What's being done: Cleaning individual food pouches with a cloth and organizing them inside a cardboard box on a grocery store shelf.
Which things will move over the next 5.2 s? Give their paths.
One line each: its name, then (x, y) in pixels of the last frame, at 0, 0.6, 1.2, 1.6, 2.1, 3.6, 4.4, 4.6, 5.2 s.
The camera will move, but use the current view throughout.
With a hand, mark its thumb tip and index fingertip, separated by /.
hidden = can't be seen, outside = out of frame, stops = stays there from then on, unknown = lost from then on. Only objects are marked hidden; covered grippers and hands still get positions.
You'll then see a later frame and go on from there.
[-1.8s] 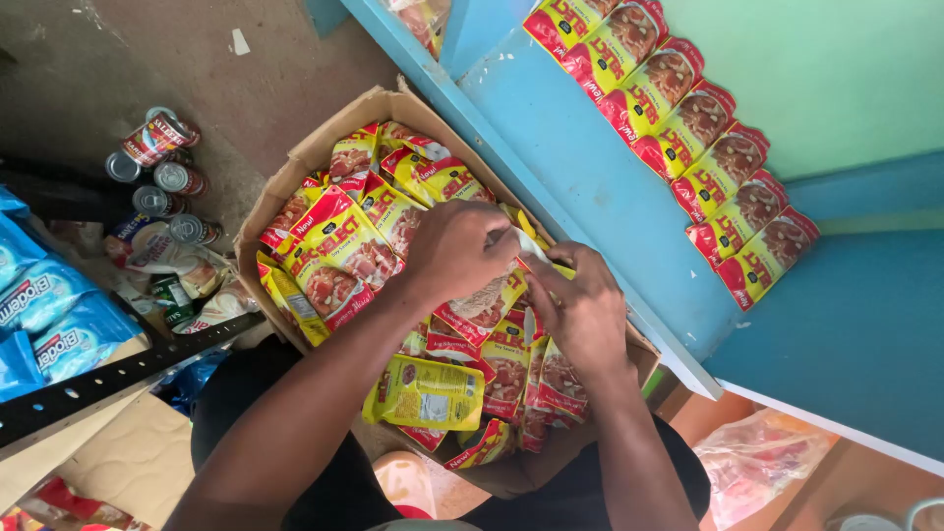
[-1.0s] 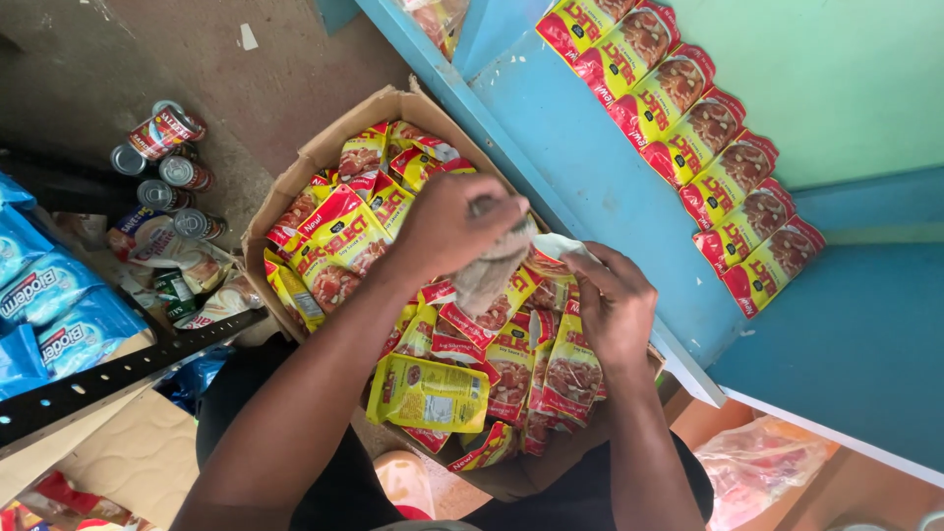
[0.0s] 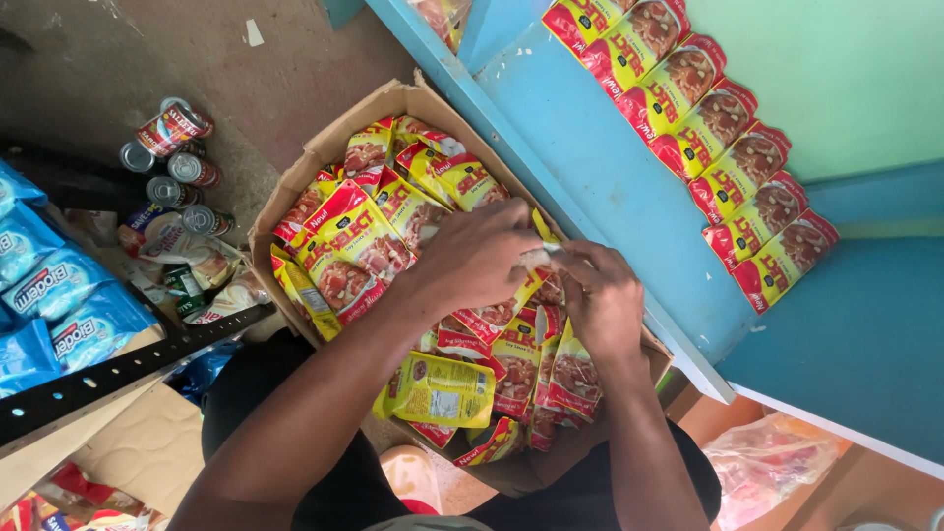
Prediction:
striped beige cleaning cloth: (528, 260) (409, 264) (409, 269) (406, 261) (488, 217) (405, 262) stops
yellow and red sauce pouch: (543, 265) (530, 264) (524, 265) (523, 263) (536, 240) (618, 250) (560, 285) (553, 269) (573, 276)
left hand: (512, 267)/(531, 250) (485, 266)/(488, 265) (485, 261)/(491, 266) (487, 262)/(489, 260) (506, 213)/(510, 206) (531, 244)/(531, 228) (548, 257)/(544, 263) (554, 249)/(546, 255) (583, 310)/(589, 312)
right hand: (563, 267)/(552, 262) (533, 281)/(524, 280) (521, 289)/(510, 286) (526, 286)/(519, 280) (549, 265)/(534, 290) (672, 251)/(656, 231) (587, 269)/(567, 253) (587, 261)/(578, 231) (617, 251)/(560, 233)

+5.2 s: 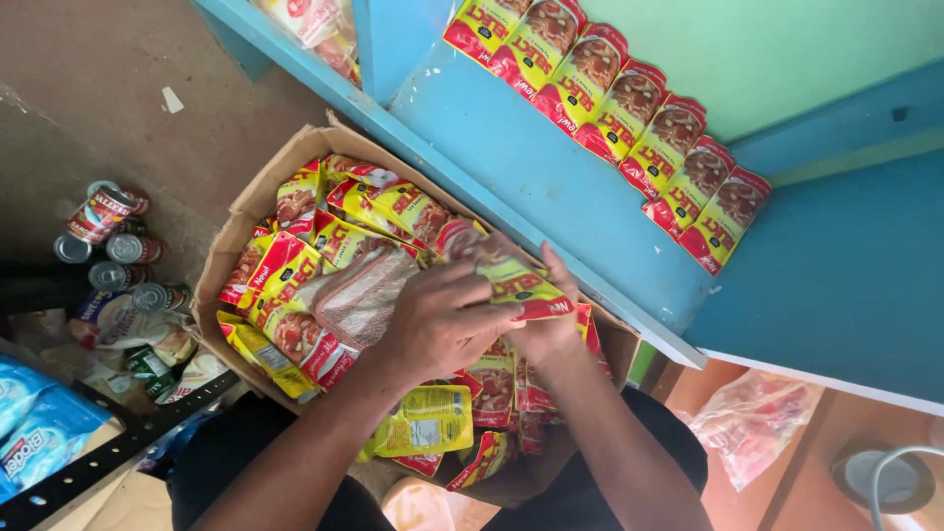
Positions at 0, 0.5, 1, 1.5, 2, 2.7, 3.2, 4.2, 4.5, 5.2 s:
striped beige cleaning cloth: (363, 298) (363, 298) (363, 298) (363, 298) (363, 298) (363, 298) (363, 298) (363, 298) (363, 298) (409, 329)
yellow and red sauce pouch: (509, 277) (536, 270) (537, 258) (506, 254) (461, 310) (502, 201) (463, 104) (435, 106) (429, 110) (443, 93)
left hand: (517, 311)/(521, 312) (501, 301)/(507, 290) (522, 283)/(514, 265) (474, 237)/(467, 257) (473, 280)/(436, 288) (420, 238)/(427, 222) (418, 233)/(429, 222) (413, 222)/(418, 208) (412, 226)/(417, 210) (404, 266)/(396, 263)
right hand: (552, 243)/(496, 236) (572, 231)/(554, 228) (591, 226)/(574, 223) (568, 239)/(565, 208) (478, 368)/(457, 322) (504, 215)/(499, 210) (458, 118)/(485, 107) (437, 140)/(469, 89) (425, 128)/(453, 83) (461, 312)/(451, 286)

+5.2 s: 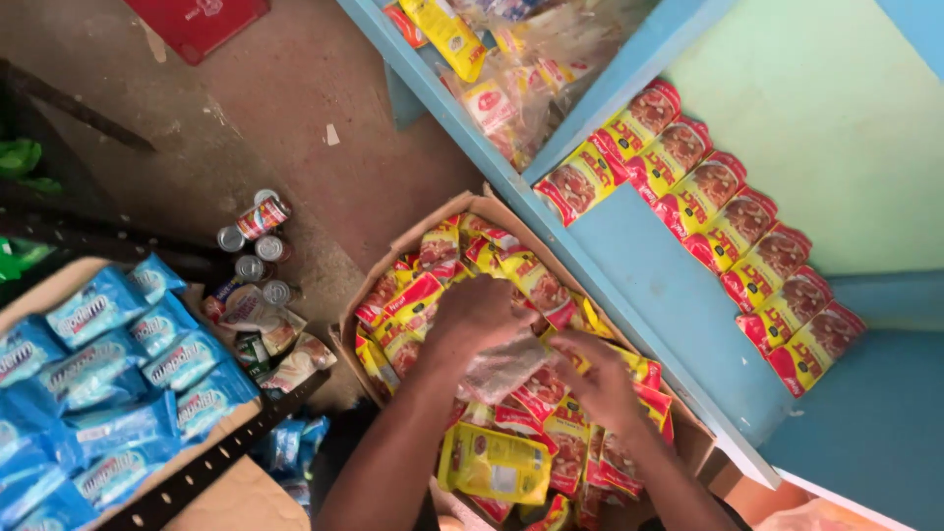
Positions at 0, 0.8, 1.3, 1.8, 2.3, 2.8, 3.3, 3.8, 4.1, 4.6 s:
striped beige cleaning cloth: (501, 369) (567, 323) (614, 321) (578, 312) (599, 321) (575, 333) (612, 304) (613, 303) (592, 322) (582, 314)
left hand: (521, 314)/(507, 308) (570, 296)/(561, 282) (637, 339)/(607, 283) (592, 284)/(565, 258) (589, 298)/(576, 264) (597, 287)/(593, 283) (578, 314)/(567, 305) (579, 307)/(574, 303) (591, 309)/(576, 303) (571, 284)/(569, 271)
right hand: (554, 364)/(550, 338) (599, 316)/(589, 287) (606, 322)/(622, 286) (613, 356)/(633, 279) (624, 353)/(649, 268) (657, 334)/(656, 313) (653, 307)/(663, 285) (641, 320)/(672, 267) (649, 311)/(669, 267) (599, 353)/(627, 272)

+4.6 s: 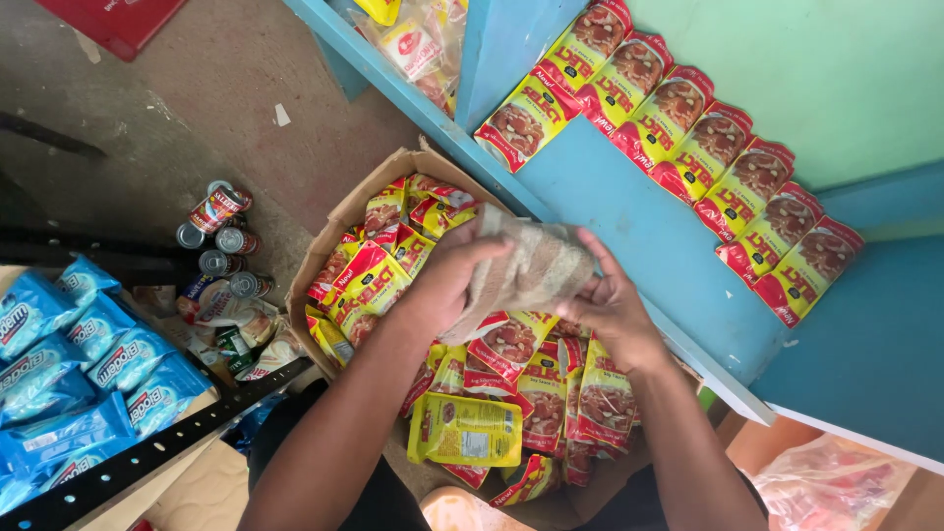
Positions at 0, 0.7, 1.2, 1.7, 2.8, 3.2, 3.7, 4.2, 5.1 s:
striped beige cleaning cloth: (527, 270) (534, 255) (520, 280) (538, 277) (531, 285) (527, 261) (458, 206) (435, 187) (514, 253)
yellow and red sauce pouch: hidden hidden hidden hidden hidden hidden hidden (542, 257) (576, 234)
left hand: (513, 239)/(515, 228) (515, 254)/(498, 246) (514, 228)/(511, 206) (499, 222)/(492, 201) (523, 277)/(517, 281) (532, 231)/(522, 233) (473, 194)/(463, 178) (457, 185)/(436, 165) (509, 235)/(511, 225)
right hand: (551, 310)/(579, 223) (581, 280)/(585, 264) (560, 298)/(563, 263) (599, 290)/(588, 267) (554, 314)/(572, 251) (555, 289)/(575, 250) (556, 301)/(550, 274) (522, 300)/(533, 253) (623, 261)/(614, 248)

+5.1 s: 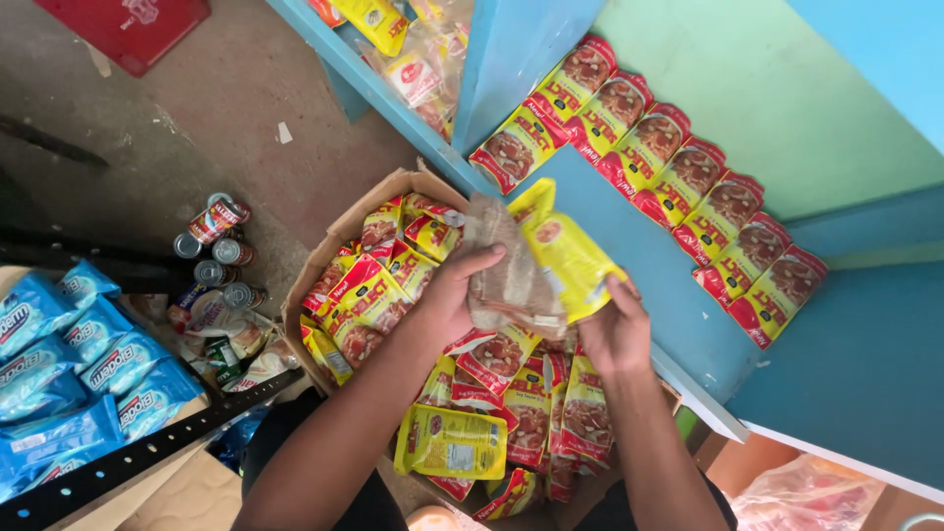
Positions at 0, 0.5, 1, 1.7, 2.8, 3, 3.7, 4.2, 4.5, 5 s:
striped beige cleaning cloth: (509, 270) (508, 293) (454, 231) (525, 317) (512, 256) (547, 310) (530, 280) (528, 267) (496, 259) (496, 259)
yellow and red sauce pouch: (568, 254) (556, 309) (539, 304) (553, 249) (533, 307) (546, 293) (538, 316) (540, 313) (546, 307) (546, 308)
left hand: (505, 252)/(507, 243) (532, 287)/(525, 266) (472, 224)/(437, 194) (516, 273)/(527, 260) (506, 272)/(511, 236) (544, 317)/(559, 294) (530, 290)/(531, 267) (515, 283)/(533, 263) (487, 271)/(499, 251) (491, 273)/(500, 249)
right hand: (613, 280)/(604, 268) (577, 288)/(538, 283) (579, 273)/(531, 271) (577, 285)/(551, 281) (586, 276)/(531, 280) (610, 276)/(532, 271) (591, 286)/(540, 285) (577, 299)/(540, 291) (588, 294)/(548, 281) (586, 294)/(538, 284)

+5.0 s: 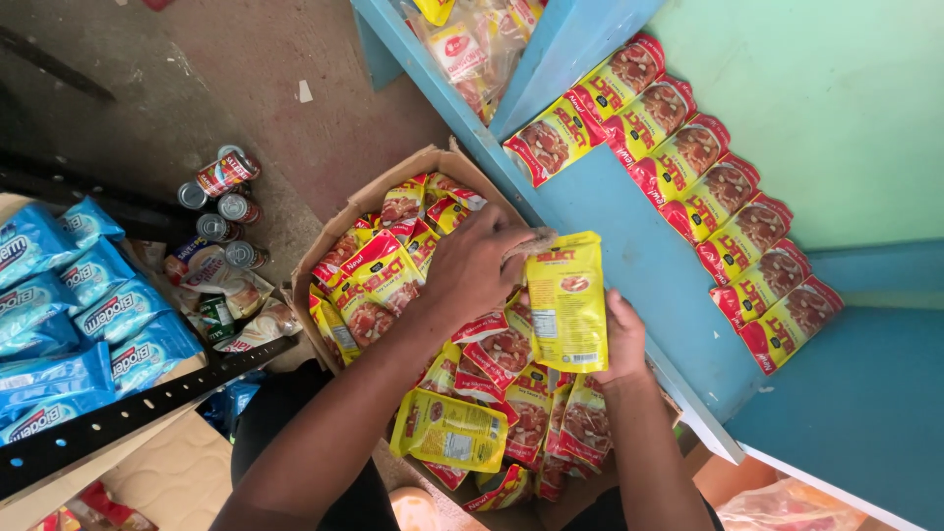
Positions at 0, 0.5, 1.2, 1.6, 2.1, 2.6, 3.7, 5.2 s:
striped beige cleaning cloth: (528, 246) (560, 279) (573, 336) (538, 253) (553, 282) (576, 326) (557, 296) (533, 240)
yellow and red sauce pouch: (568, 302) (570, 292) (583, 286) (554, 308) (553, 300) (579, 284) (609, 284) (575, 299)
left hand: (521, 260)/(533, 237) (541, 285)/(561, 272) (568, 342)/(583, 325) (540, 267)/(544, 242) (548, 287)/(564, 272) (563, 330)/(582, 318) (557, 299)/(558, 279) (540, 256)/(538, 220)
right hand: (612, 293)/(562, 278) (637, 286)/(581, 262) (655, 272)/(592, 260) (629, 291)/(561, 274) (633, 288)/(563, 266) (641, 276)/(588, 250) (655, 295)/(612, 249) (643, 304)/(593, 271)

